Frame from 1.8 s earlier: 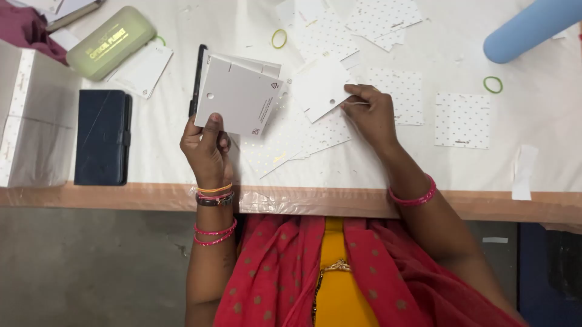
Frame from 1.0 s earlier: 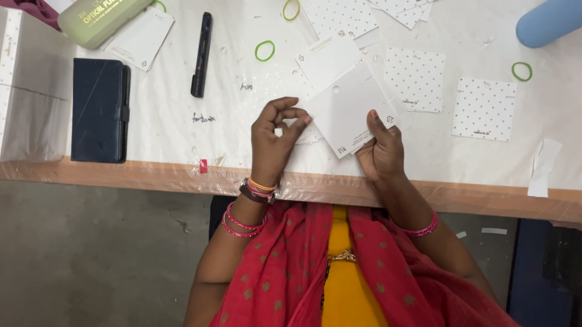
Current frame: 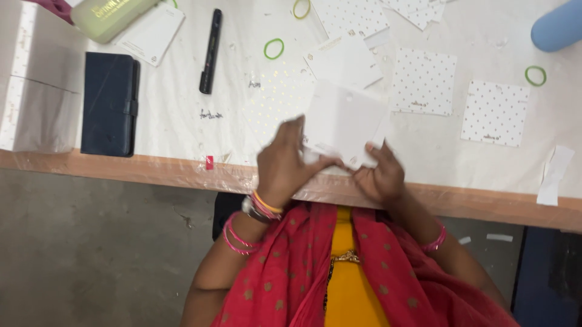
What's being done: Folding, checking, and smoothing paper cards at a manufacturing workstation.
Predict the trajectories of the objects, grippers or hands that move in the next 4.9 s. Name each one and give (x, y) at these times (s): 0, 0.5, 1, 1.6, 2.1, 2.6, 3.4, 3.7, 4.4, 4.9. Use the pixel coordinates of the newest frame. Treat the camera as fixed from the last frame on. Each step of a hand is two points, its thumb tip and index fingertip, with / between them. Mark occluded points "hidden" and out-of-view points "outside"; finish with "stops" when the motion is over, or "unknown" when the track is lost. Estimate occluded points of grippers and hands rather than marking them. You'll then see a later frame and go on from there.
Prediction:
stack of white paper cards: (347, 125) (340, 137) (342, 134) (342, 130) (350, 125) (369, 115) (423, 144) (455, 119) (379, 131) (390, 128)
white dotted paper card: hidden hidden hidden hidden (333, 122) (303, 80) (296, 131) (281, 122) (276, 121) (278, 117)
left hand: (340, 164)/(300, 114) (344, 182)/(302, 113) (342, 178)/(303, 106) (317, 146)/(290, 112) (299, 131)/(292, 125) (275, 103)/(269, 105) (261, 143)/(261, 140) (265, 160)/(264, 159) (252, 136)/(240, 129) (244, 147)/(248, 126)
right hand: (370, 145)/(356, 122) (364, 155)/(351, 129) (358, 154)/(358, 122) (349, 158)/(366, 122) (353, 150)/(371, 116) (373, 145)/(391, 115) (419, 152)/(430, 144) (450, 134)/(464, 125) (400, 154)/(431, 124) (296, 198)/(298, 148)

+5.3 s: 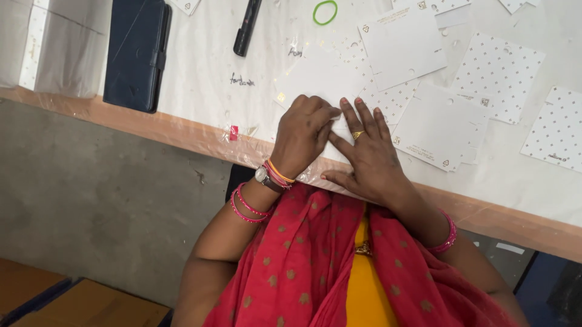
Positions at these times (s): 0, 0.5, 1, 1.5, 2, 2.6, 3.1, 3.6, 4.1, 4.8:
small white eraser: (335, 116) hidden hidden hidden hidden (299, 92) stops
left hand: (332, 121)/(337, 111) (327, 118)/(336, 106) (331, 113)/(333, 108) (337, 126)/(346, 118) (327, 122)/(330, 113) (306, 93)/(309, 78) stops
right hand: (323, 173)/(325, 130) (324, 172)/(324, 132) (325, 172)/(326, 133) (326, 170)/(325, 132) (325, 171)/(324, 132) (332, 129)/(336, 111) stops

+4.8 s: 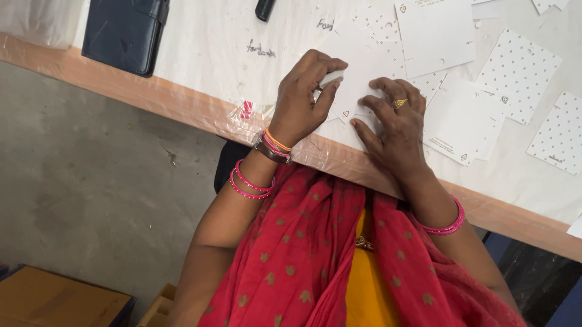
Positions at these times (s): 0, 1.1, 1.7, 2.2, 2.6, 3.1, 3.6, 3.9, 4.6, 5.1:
small white eraser: (330, 78) (328, 77) (325, 76) (322, 76) (320, 77) hidden hidden hidden (381, 14) hidden
left hand: (337, 81)/(344, 65) (335, 80)/(340, 63) (333, 79)/(338, 63) (347, 100)/(350, 95) (332, 88)/(333, 72) (396, 11)/outside (411, 22)/(400, 26) (403, 17)/(396, 20) (380, 15)/(381, 10) (381, 7)/(384, 4)
right hand: (355, 121)/(364, 107) (360, 98)/(364, 93) (359, 98)/(360, 90) (377, 80)/(369, 73) (356, 138)/(353, 121) (355, 115)/(394, 60) (358, 120)/(392, 63) (362, 121)/(389, 63) (366, 114)/(390, 61) (361, 119)/(391, 60)

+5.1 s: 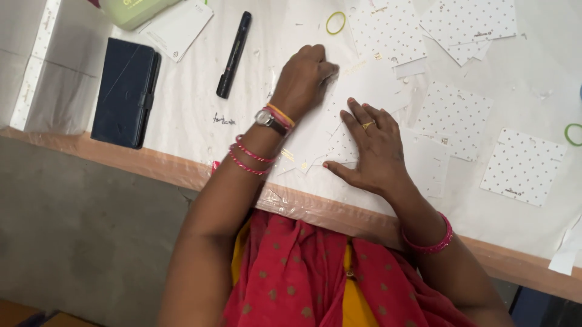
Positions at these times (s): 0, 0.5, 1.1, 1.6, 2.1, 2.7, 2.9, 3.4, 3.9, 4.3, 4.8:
white dotted paper card: (366, 86) (366, 86) (366, 86) (366, 84) (361, 91) (355, 114) (351, 110) (531, 17) outside hidden hidden
small white eraser: hidden hidden (350, 77) (331, 61) (325, 67) (309, 109) (304, 123) (291, 158) (301, 173) (299, 167) (307, 173)
left hand: (331, 71)/(334, 69) (334, 68)/(334, 69) (342, 68)/(340, 62) (333, 61)/(325, 54) (326, 73)/(327, 68) (308, 115)/(313, 128) (309, 117)/(314, 126) (296, 162)/(294, 146) (311, 190)/(311, 182) (311, 184)/(313, 174) (312, 185)/(309, 172)
right hand: (327, 165)/(345, 113) (331, 163)/(347, 113) (337, 152)/(353, 119) (374, 122)/(403, 92) (375, 117)/(409, 85) (385, 128)/(387, 135) (413, 122)/(432, 106) (530, 32)/outside (557, 23)/(575, 37) (414, 184)/(438, 129) (404, 197)/(441, 129)

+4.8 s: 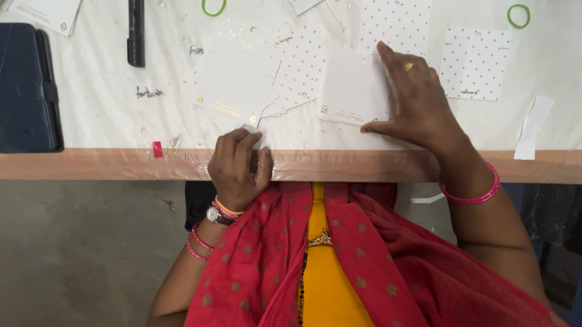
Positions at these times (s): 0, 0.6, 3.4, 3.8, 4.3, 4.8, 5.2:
white dotted paper card: hidden hidden hidden (353, 82) (353, 82) (347, 76) (343, 106)
small white eraser: (255, 134) hidden hidden hidden hidden (278, 132) (260, 130)
left hand: (264, 146)/(255, 133) (308, 120)/(306, 122) (279, 149)/(277, 147) (281, 146)/(279, 142) (274, 147)/(273, 139) (306, 129)/(303, 111) (278, 118)/(292, 102)
right hand: (365, 132)/(382, 46) (345, 144)/(380, 67) outside (358, 124)/(378, 36) (355, 123)/(371, 36) (386, 67)/(385, 46) (369, 111)/(375, 114)

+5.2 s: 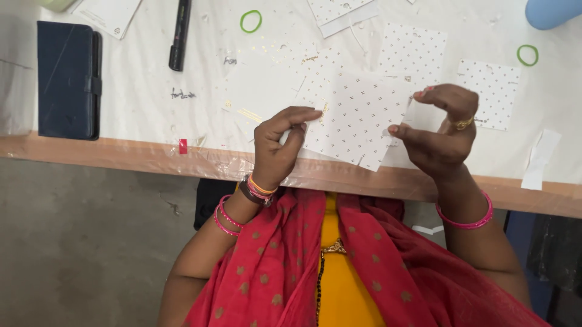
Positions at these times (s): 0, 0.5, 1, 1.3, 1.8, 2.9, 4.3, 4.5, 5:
white dotted paper card: (364, 120) (342, 109) (321, 102) (319, 96) stops
small white eraser: (285, 137) (275, 132) (268, 108) hidden hidden hidden (320, 101) (311, 104) (287, 110)
left hand: (302, 127)/(316, 114) (298, 117)/(301, 103) (276, 120)/(272, 88) (319, 120)/(321, 108) (326, 119)/(325, 113) (324, 125)/(327, 114) (322, 114)/(320, 109) (321, 114)/(319, 109) (291, 112)/(286, 105)
right hand: (388, 127)/(393, 130) (386, 111)/(384, 102) (332, 138)/(337, 104) (326, 140)/(332, 103) (327, 140)/(332, 103) (326, 141)/(331, 105) (325, 141)/(329, 105) (325, 143)/(329, 108) (312, 171)/(310, 125)

